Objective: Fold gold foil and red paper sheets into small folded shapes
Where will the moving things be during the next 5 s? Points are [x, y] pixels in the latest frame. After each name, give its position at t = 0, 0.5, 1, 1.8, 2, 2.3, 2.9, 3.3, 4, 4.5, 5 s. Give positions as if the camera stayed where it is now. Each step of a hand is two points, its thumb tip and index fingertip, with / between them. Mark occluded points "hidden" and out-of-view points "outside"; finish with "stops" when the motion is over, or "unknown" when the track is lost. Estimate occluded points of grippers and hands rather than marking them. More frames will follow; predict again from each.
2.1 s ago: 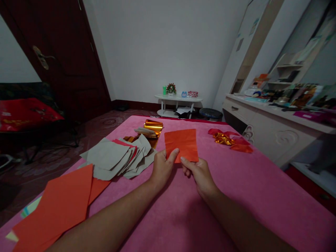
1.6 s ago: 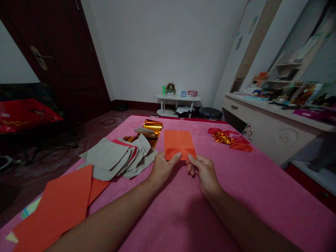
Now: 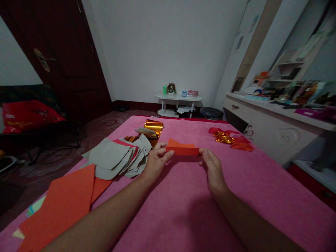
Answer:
small orange-red paper sheet: [182, 148] [181, 157] [181, 160] [183, 164] [183, 162] [183, 163] [183, 154] [185, 155] [183, 158] [183, 157] [181, 152]
left hand: [174, 151]/[175, 156] [174, 151]/[175, 155] [179, 154]/[176, 148] [177, 158]/[181, 153] [179, 162]/[180, 150] [179, 160]/[179, 153] [178, 156]/[179, 158] [179, 156]/[178, 158] [178, 158]/[176, 150] [180, 159]/[177, 152] [172, 149]/[175, 147]
right hand: [204, 151]/[197, 153] [196, 154]/[196, 160] [191, 156]/[191, 157] [190, 160]/[188, 155] [189, 162]/[187, 150] [189, 160]/[187, 152] [191, 158]/[190, 156] [192, 157]/[197, 157] [192, 157]/[195, 150] [193, 157]/[196, 148] [193, 159]/[195, 158]

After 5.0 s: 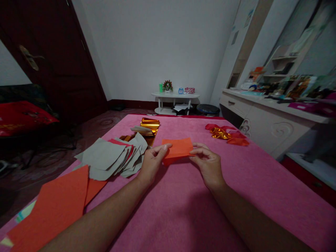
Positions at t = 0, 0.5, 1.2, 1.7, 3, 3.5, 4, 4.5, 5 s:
small orange-red paper sheet: [177, 149] [178, 149] [179, 152] [181, 156] [178, 162] [181, 167] [176, 161] [180, 179] [187, 171]
left hand: [168, 147]/[171, 145] [174, 153]/[173, 145] [173, 154]/[172, 149] [172, 155]/[174, 153] [174, 154]/[175, 157] [179, 159]/[180, 159] [172, 153]/[171, 154] [189, 175]/[177, 167] [180, 163]/[169, 167]
right hand: [190, 156]/[191, 154] [190, 154]/[191, 151] [192, 153]/[194, 150] [192, 152]/[194, 145] [194, 154]/[191, 157] [184, 160]/[181, 151] [194, 152]/[191, 146] [183, 166]/[182, 174] [189, 159]/[188, 163]

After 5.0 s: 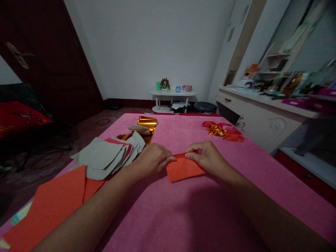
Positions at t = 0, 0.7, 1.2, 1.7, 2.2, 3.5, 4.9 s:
small orange-red paper sheet: [184, 167] [180, 164] [179, 162] [180, 163] [179, 169] [178, 145] [175, 160]
left hand: [177, 160]/[166, 164] [171, 151]/[163, 161] [170, 151]/[162, 161] [170, 150]/[164, 161] [177, 156]/[173, 158] [167, 144]/[176, 159] [175, 153]/[173, 154]
right hand: [186, 156]/[185, 160] [186, 153]/[187, 160] [227, 128]/[230, 126] [219, 127]/[220, 126] [178, 153]/[176, 157] [194, 152]/[191, 156] [183, 152]/[180, 146]

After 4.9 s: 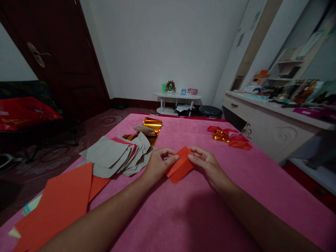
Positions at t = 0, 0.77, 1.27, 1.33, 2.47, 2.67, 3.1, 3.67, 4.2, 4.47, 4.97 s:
small orange-red paper sheet: [180, 165] [188, 160] [188, 159] [188, 158] [182, 164] [181, 163] [184, 164] [186, 170] [185, 166] [183, 162] [182, 163]
left hand: [180, 157]/[178, 157] [182, 163]/[178, 151] [178, 154]/[178, 148] [177, 151]/[178, 150] [177, 155]/[173, 159] [176, 155]/[175, 153] [171, 158]/[168, 149] [171, 168]/[182, 171] [170, 185]/[181, 170] [181, 171]/[177, 172] [176, 168]/[174, 163]
right hand: [189, 156]/[186, 151] [198, 150]/[197, 154] [201, 146]/[195, 151] [202, 146]/[195, 151] [192, 153]/[191, 152] [191, 156]/[192, 147] [193, 156]/[196, 151] [204, 170]/[192, 166] [197, 175]/[189, 169] [195, 165]/[191, 169] [194, 166]/[196, 168]

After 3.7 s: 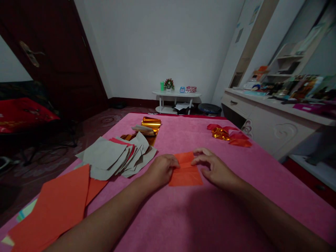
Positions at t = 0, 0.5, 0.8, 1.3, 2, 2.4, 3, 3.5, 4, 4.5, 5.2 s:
small orange-red paper sheet: [185, 169] [184, 166] [183, 162] [182, 163] [181, 162] [181, 159] [182, 164] [182, 162] [182, 160] [180, 157] [180, 154]
left hand: [170, 168]/[181, 171] [169, 186]/[180, 170] [181, 171]/[177, 172] [175, 168]/[173, 163] [179, 170]/[172, 150] [179, 167]/[172, 147] [177, 162]/[174, 164] [174, 163]/[176, 159] [183, 163]/[181, 162] [178, 158]/[176, 155] [170, 154]/[166, 139]
right hand: [204, 170]/[192, 166] [196, 174]/[189, 169] [195, 165]/[190, 169] [194, 165]/[195, 167] [191, 167]/[196, 166] [190, 164]/[195, 158] [194, 161]/[194, 162] [190, 164]/[190, 162] [185, 162]/[185, 159] [188, 158]/[194, 163] [192, 156]/[196, 163]

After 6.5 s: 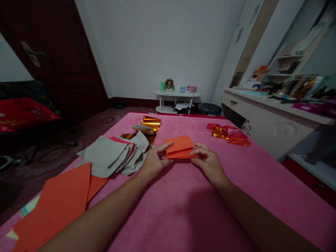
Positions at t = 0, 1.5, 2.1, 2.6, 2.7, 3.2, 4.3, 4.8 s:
small orange-red paper sheet: [180, 148] [189, 149] [184, 144] [178, 148] [177, 149] [180, 153] [183, 161] [184, 162]
left hand: [176, 161]/[173, 143] [181, 161]/[176, 141] [178, 163]/[179, 144] [175, 151]/[176, 150] [176, 153]/[175, 150] [176, 154]/[175, 149] [175, 166]/[181, 158] [184, 174]/[189, 171]
right hand: [190, 158]/[191, 156] [199, 156]/[204, 135] [196, 151]/[193, 148] [192, 154]/[192, 148] [192, 153]/[195, 145] [190, 153]/[188, 156] [195, 157]/[193, 149] [204, 167]/[196, 171]

